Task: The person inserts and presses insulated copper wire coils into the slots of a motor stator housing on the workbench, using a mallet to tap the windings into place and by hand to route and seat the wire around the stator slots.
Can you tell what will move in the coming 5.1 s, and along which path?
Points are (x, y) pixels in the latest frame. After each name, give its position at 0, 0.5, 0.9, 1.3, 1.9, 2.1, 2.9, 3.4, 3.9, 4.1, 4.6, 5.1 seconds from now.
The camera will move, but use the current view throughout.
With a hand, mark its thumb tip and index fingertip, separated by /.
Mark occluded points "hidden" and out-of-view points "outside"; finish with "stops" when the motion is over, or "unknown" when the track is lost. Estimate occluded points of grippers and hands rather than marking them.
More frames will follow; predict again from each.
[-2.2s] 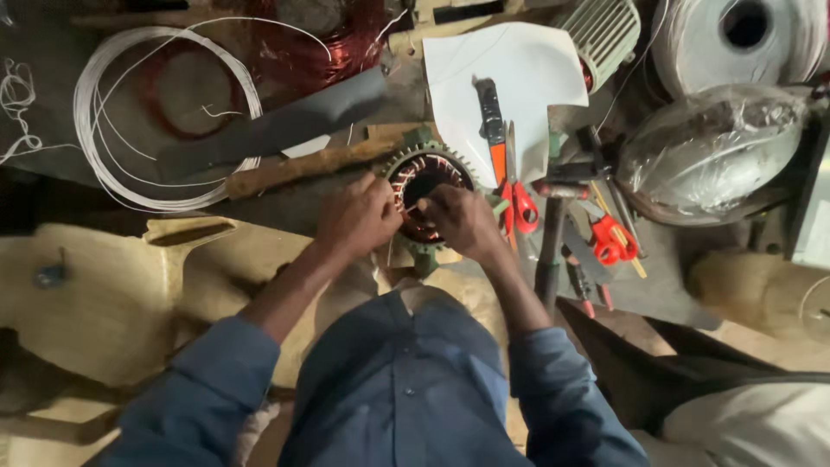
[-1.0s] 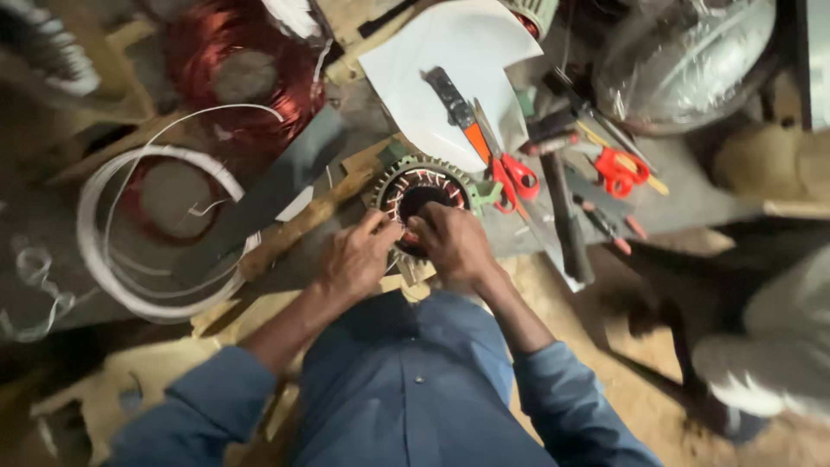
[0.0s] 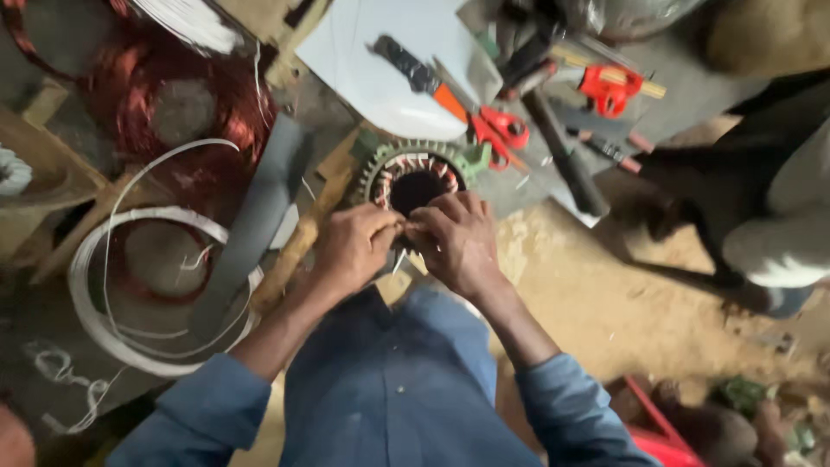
green motor stator with copper windings: (415, 192) (414, 205) (414, 208) (420, 206) (412, 218) stops
red-headed mallet with black grip: (558, 143) (558, 143) (558, 143) (558, 143) (558, 165) (560, 149) (446, 310) (457, 317) (476, 290) (480, 279) (484, 320) (544, 253)
white binding string: (401, 226) (391, 236) (390, 241) (389, 239) (392, 255) (385, 253) (390, 264) (394, 265) (398, 263) (399, 261) (402, 261) (395, 254)
left hand: (398, 226)/(400, 218) (382, 234)/(389, 227) (381, 243)/(390, 237) (381, 257)/(390, 253) (379, 260)/(384, 256) (377, 261)/(380, 257) (382, 276)/(386, 272) (387, 274)/(390, 268) (386, 273)/(391, 265) (388, 272)/(393, 267) (393, 270)/(396, 265) (387, 253)/(388, 250)
right hand: (409, 233)/(415, 216) (405, 268)/(391, 249) (396, 251)/(411, 250) (408, 263)/(412, 261) (511, 144)/(519, 127) (539, 159)/(576, 123) (445, 309)/(441, 325) (455, 302)/(458, 326) (461, 298)/(482, 297) (465, 283)/(486, 291) (467, 328)/(479, 315) (533, 235)/(545, 245)

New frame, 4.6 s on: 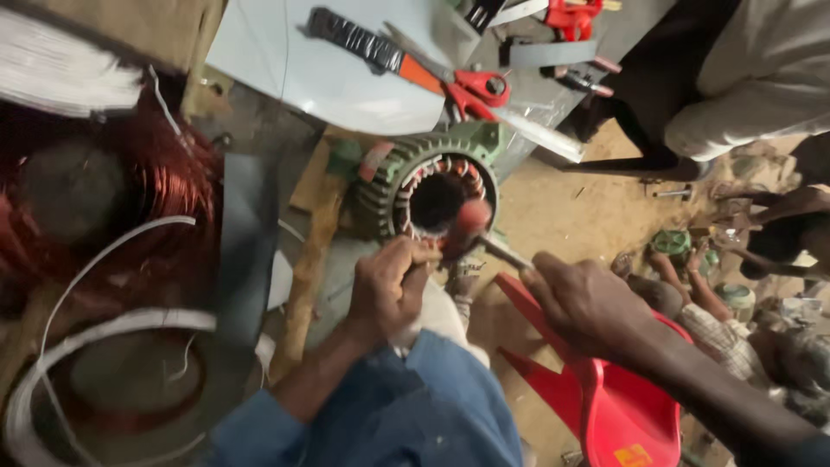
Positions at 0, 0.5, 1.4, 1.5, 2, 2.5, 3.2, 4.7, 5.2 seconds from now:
green motor stator with copper windings: (434, 197) (433, 199) (413, 192) (411, 194) (399, 189) (402, 194) stops
red-headed mallet with black grip: (545, 278) (564, 185) (510, 125) stops
white binding string: (434, 248) (425, 243) (405, 225) (399, 229) (387, 229) (388, 223) (362, 233) (368, 214) (365, 226)
left hand: (427, 261)/(430, 255) (416, 245)/(416, 242) (400, 231)/(399, 225) (400, 243)/(394, 220) (394, 208)/(388, 192) (374, 232)/(369, 212) (355, 229)/(347, 231) (363, 233)/(353, 233) (362, 236)/(349, 216)
right hand: (525, 290)/(525, 271) (545, 170)/(557, 177) (411, 247)/(404, 227) (412, 247)/(409, 234) (403, 297)/(409, 264) (404, 273)/(402, 264) (400, 272)/(401, 264) (369, 262)/(370, 232) (364, 264)/(370, 232)

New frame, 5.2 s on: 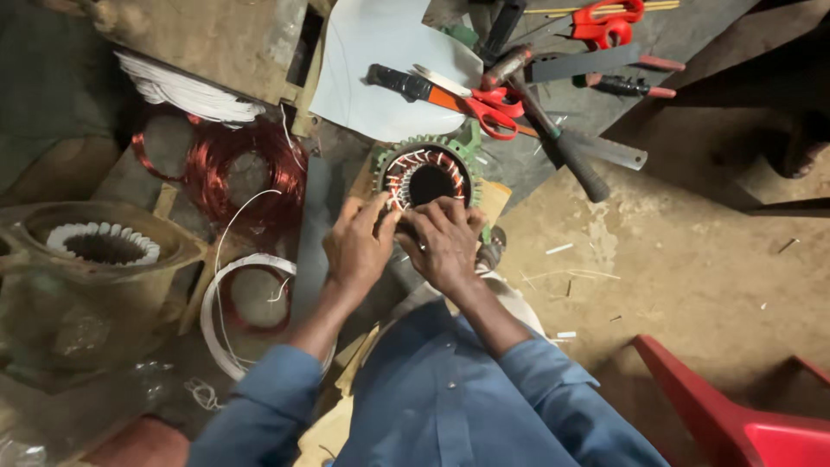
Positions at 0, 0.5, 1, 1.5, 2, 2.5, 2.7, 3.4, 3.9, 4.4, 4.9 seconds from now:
green motor stator with copper windings: (428, 185) (428, 187) (447, 183) (452, 176) (451, 176) (439, 173) (437, 172) (435, 174) (440, 175) (455, 178) (441, 198)
white binding string: (394, 205) (397, 217) (429, 230) (429, 216) (429, 203) (429, 190) (425, 191) (417, 199) (419, 214) (440, 223) (444, 249)
left hand: (391, 211)/(383, 195) (391, 228)/(387, 233) (433, 250)/(430, 231) (426, 182)/(427, 200) (440, 179)/(436, 183) (421, 210)/(416, 213) (420, 202)/(408, 202) (416, 196)/(411, 202) (417, 228)/(416, 216) (441, 237)/(434, 219) (460, 290)/(446, 263)
right hand: (398, 240)/(402, 212) (393, 241)/(403, 206) (456, 229)/(453, 225) (456, 244)/(458, 231) (433, 238)/(439, 208) (432, 234)/(425, 202) (431, 235)/(423, 202) (427, 239)/(422, 204) (424, 215)/(430, 215) (441, 222)/(447, 215) (450, 263)/(448, 226)

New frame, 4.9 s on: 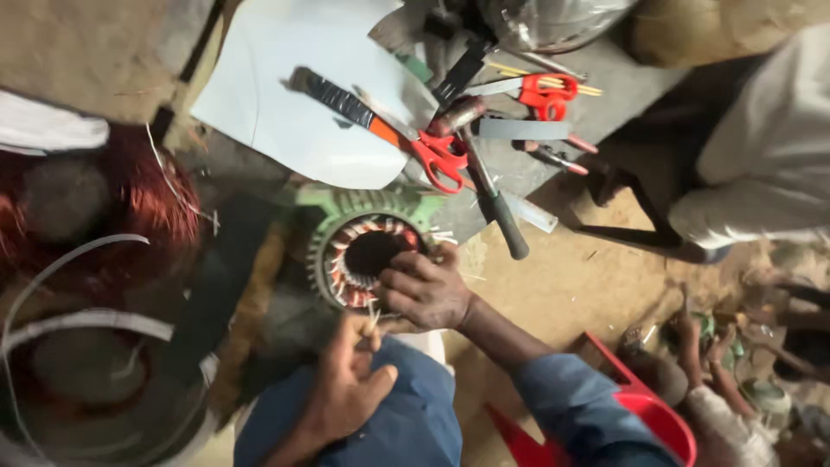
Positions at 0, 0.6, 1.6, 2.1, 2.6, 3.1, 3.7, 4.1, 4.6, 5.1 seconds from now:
green motor stator with copper windings: (371, 253) (372, 258) (369, 253) (357, 254) (355, 253) (352, 249) (346, 252) (348, 250) (336, 249) (330, 247)
red-headed mallet with black grip: (485, 184) (509, 176) (482, 288) (499, 323) (496, 323) (472, 314) (496, 184) stops
white binding string: (373, 314) (373, 313) (375, 299) (363, 302) (361, 298) (350, 295) (341, 286) (335, 279) (319, 285) hidden
left hand: (392, 362)/(377, 332) (391, 341)/(373, 333) (386, 329)/(378, 320) (368, 316)/(362, 326) (363, 313)/(356, 324) (372, 331)/(364, 317) (309, 223)/(314, 237) (323, 265)/(317, 258) (329, 300)/(326, 305) (333, 304)/(316, 300)
right hand: (377, 327)/(379, 288) (495, 174)/(508, 162) (476, 297)/(484, 285) (484, 323)/(487, 307) (476, 319)/(483, 310) (462, 315)/(463, 305) (400, 274)/(392, 249) (365, 309)/(354, 281) (364, 316)/(342, 285) (313, 287)/(298, 245)

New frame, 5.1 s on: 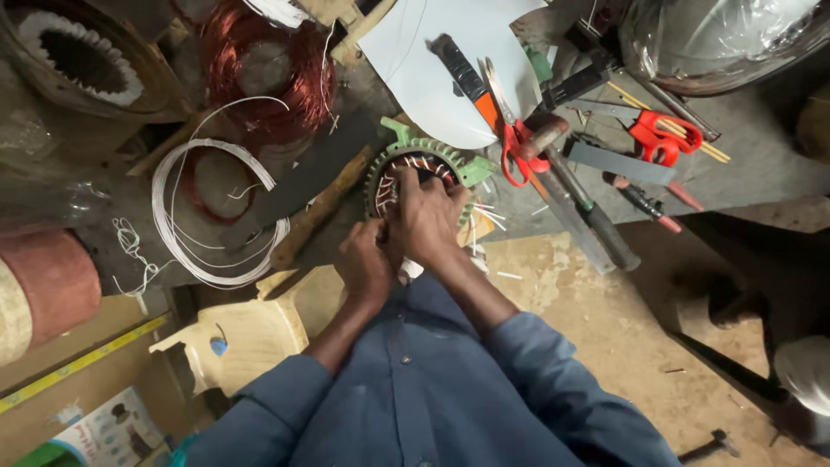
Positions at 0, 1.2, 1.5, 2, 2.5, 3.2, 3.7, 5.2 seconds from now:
green motor stator with copper windings: (418, 189) (440, 188) (435, 189) (443, 191) (435, 190) (414, 183) (409, 183) (435, 189)
white binding string: hidden hidden (419, 233) (433, 213) (425, 210) (410, 204) (388, 211) (404, 221)
left hand: (397, 233)/(387, 223) (422, 212)/(421, 199) (424, 239)/(416, 244) (435, 155)/(430, 172) (412, 227)/(408, 212) (385, 213)/(383, 203) (373, 193)/(367, 194) (400, 230)/(402, 218)
right hand: (390, 213)/(396, 175) (439, 228)/(444, 229) (435, 233)/(441, 231) (430, 247)/(433, 221) (425, 249)/(430, 218) (399, 243)/(404, 206) (396, 242)/(399, 205) (418, 227)/(424, 227)

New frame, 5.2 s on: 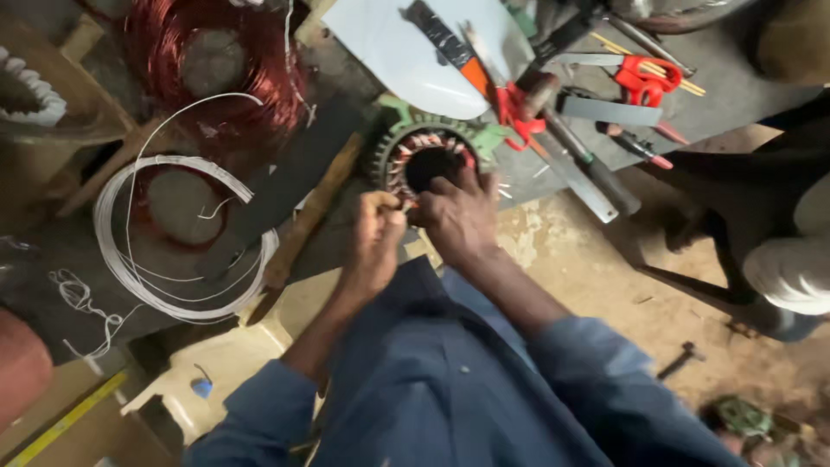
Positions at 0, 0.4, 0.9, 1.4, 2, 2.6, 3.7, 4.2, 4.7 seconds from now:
green motor stator with copper windings: (428, 167) (441, 172) (439, 160) (430, 162) (426, 159) (422, 161) (472, 186) (472, 179) (462, 172)
white binding string: (403, 206) (404, 201) (405, 194) (405, 186) (403, 189) (384, 196) hidden hidden hidden
left hand: (402, 216)/(399, 204) (475, 151)/(465, 178) (477, 182)/(463, 176) (402, 191)/(395, 180) (405, 163)/(406, 160) (382, 201)/(377, 200) (456, 230)/(452, 228) (451, 212)/(438, 203) (446, 190)/(433, 190)
right hand: (416, 210)/(421, 209) (447, 228)/(455, 204) (404, 222)/(414, 192) (395, 216)/(406, 185) (390, 218)/(403, 184) (367, 222)/(403, 191) (481, 236)/(481, 232) (469, 240)/(467, 233) (581, 152)/(608, 120)

